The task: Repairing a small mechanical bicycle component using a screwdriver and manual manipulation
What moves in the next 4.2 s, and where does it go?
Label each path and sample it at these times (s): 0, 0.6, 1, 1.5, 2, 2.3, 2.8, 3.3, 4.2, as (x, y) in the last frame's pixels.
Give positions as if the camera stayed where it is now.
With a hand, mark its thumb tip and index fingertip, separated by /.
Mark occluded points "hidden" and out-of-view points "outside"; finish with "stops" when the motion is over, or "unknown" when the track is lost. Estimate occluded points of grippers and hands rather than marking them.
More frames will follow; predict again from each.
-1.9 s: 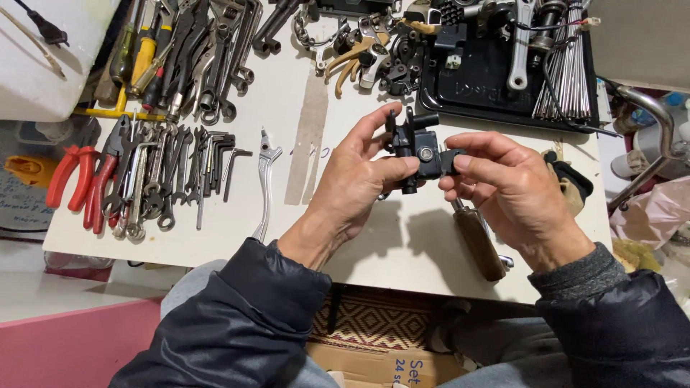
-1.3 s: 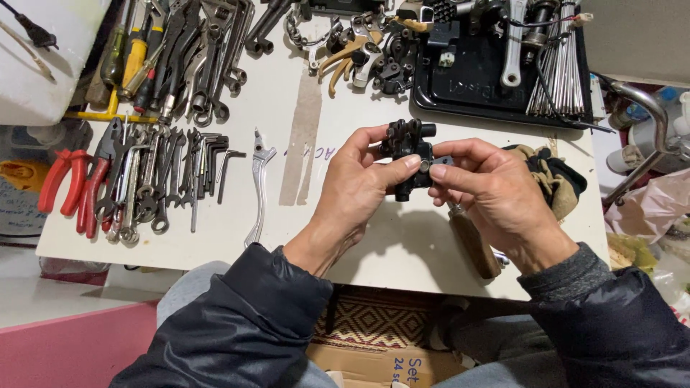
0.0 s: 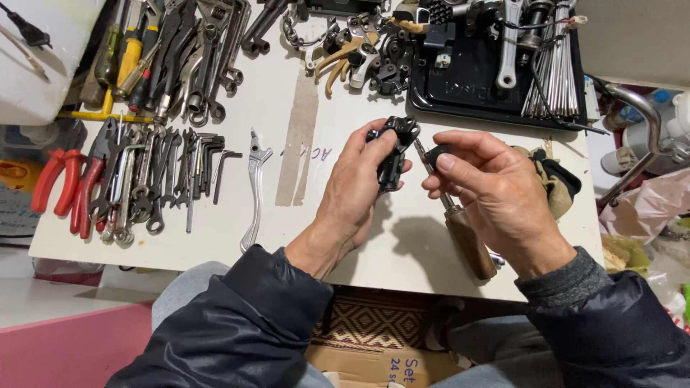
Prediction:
black brake master cylinder body: (394, 151) (402, 154) (406, 157) (413, 162) stops
left hand: (388, 133)/(390, 121) (408, 161)/(401, 127) (416, 167)/(397, 124) (421, 173)/(409, 131) (425, 172)/(411, 129) (427, 175)/(413, 130) (427, 173)/(412, 127) (426, 167)/(416, 126) (429, 166)/(416, 123)
right hand: (440, 161)/(435, 139) (445, 163)/(443, 139) (445, 156)/(455, 140) (446, 158)/(453, 146) (440, 160)/(436, 159) (445, 164)/(442, 150) (439, 165)/(442, 130) (434, 179)/(432, 136) (443, 175)/(452, 130)

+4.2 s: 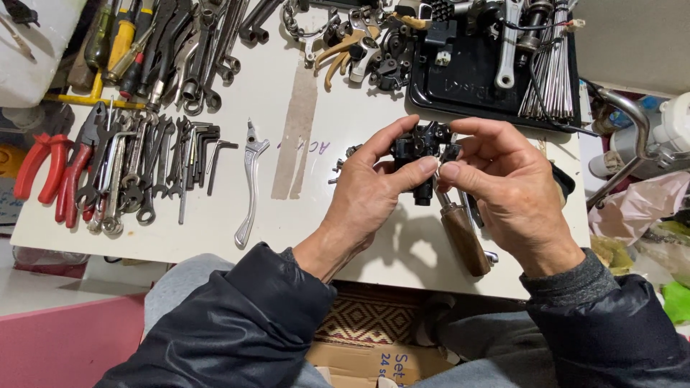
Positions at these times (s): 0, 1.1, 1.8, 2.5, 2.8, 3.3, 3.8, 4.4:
black brake master cylinder body: (418, 156) (427, 159) (431, 162) (432, 166) (428, 164) (426, 165) (427, 166) (425, 178)
small black brake switch: (450, 152) (453, 152) (466, 141) (471, 142) (473, 144) (455, 154) (465, 152) (462, 149)
left hand: (433, 162)/(419, 118) (434, 167)/(424, 115) (436, 172)/(429, 124) (436, 173)/(428, 129) (435, 169)/(427, 129) (429, 166)/(424, 131) (430, 167)/(426, 131) (427, 164)/(438, 150)
right hand: (445, 171)/(456, 126) (446, 172)/(464, 128) (471, 154)/(467, 124) (488, 144)/(466, 125) (484, 154)/(471, 128) (456, 172)/(457, 136) (469, 162)/(471, 124) (464, 169)/(464, 133)

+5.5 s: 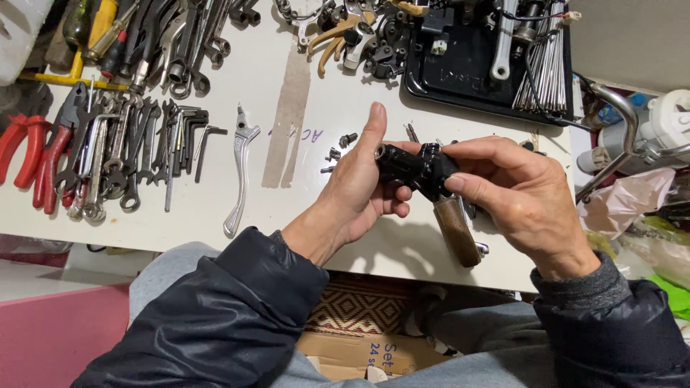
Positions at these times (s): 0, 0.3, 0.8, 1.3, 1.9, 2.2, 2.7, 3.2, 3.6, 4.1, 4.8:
black brake master cylinder body: (414, 169) (422, 164) (426, 154) (428, 153) (428, 154) (426, 154) (426, 159) (424, 156) (427, 155) (428, 155) (435, 159)
small black brake switch: (446, 169) (458, 155) (466, 155) (470, 152) (463, 152) (455, 156) (457, 166) (461, 164) (462, 165) (461, 170) (469, 165)
left hand: (376, 103)/(422, 152) (397, 99)/(422, 159) (436, 134)/(428, 153) (443, 144)/(426, 168) (442, 139)/(427, 163) (442, 145)/(425, 160) (446, 153)/(429, 154) (447, 157)/(430, 149) (445, 155)/(431, 147) (445, 155)/(432, 161) (444, 148)/(439, 167)
right hand: (450, 183)/(445, 151) (464, 171)/(462, 139) (479, 164)/(469, 147) (486, 157)/(478, 156) (475, 161)/(480, 152) (468, 165)/(475, 155) (464, 174)/(458, 144) (465, 180)/(466, 146) (462, 186)/(468, 151) (466, 188)/(465, 155) (487, 169)/(481, 154)

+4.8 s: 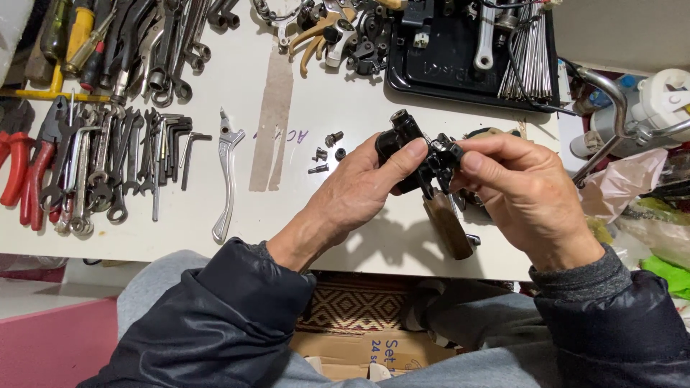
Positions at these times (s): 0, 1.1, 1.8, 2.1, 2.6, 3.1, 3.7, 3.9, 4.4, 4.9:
black brake master cylinder body: (413, 154) (408, 155) (405, 154) (396, 159) (397, 164) (399, 167) (398, 160) (399, 160) (395, 160) (300, 88)
small black brake switch: (450, 157) (439, 155) (433, 157) (428, 166) (424, 169) (425, 170) (425, 167) (426, 167) (422, 167) (327, 80)
left hand: (420, 142)/(419, 161) (415, 147)/(411, 158) (426, 145)/(420, 170) (424, 155)/(406, 156) (424, 159)/(401, 174) (424, 165)/(401, 160) (423, 163)/(399, 128) (423, 164)/(400, 125) (424, 168)/(397, 127) (326, 74)/(297, 54)
right hand: (467, 161)/(461, 146) (448, 169)/(453, 146) (440, 171)/(440, 153) (432, 181)/(428, 157) (433, 170)/(425, 161) (434, 175)/(429, 158) (435, 182)/(437, 153) (432, 184)/(434, 154) (429, 185)/(438, 158) (406, 162)/(403, 161)

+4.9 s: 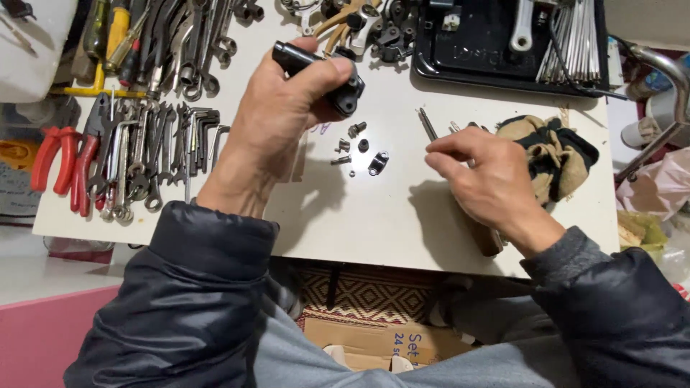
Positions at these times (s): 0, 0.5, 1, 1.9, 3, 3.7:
black brake master cylinder body: (319, 78) (293, 68) (297, 73) (304, 73) (306, 76) (314, 83)
small black brake switch: (347, 69) (314, 56) (317, 61) (324, 61) (324, 65) (334, 76)
small metal screw: (345, 143) (345, 143) hidden hidden (339, 104) (342, 92)
left hand: (344, 62)/(317, 43) (312, 54)/(295, 52) (310, 63)/(298, 53) (316, 62)/(305, 52) (327, 66)/(297, 54) (335, 79)/(310, 56)
right hand: (431, 153)/(428, 152) (369, 154)/(363, 150) (354, 138)/(339, 147) (352, 143)/(354, 155) (355, 119)/(347, 114) (355, 104)/(355, 105)

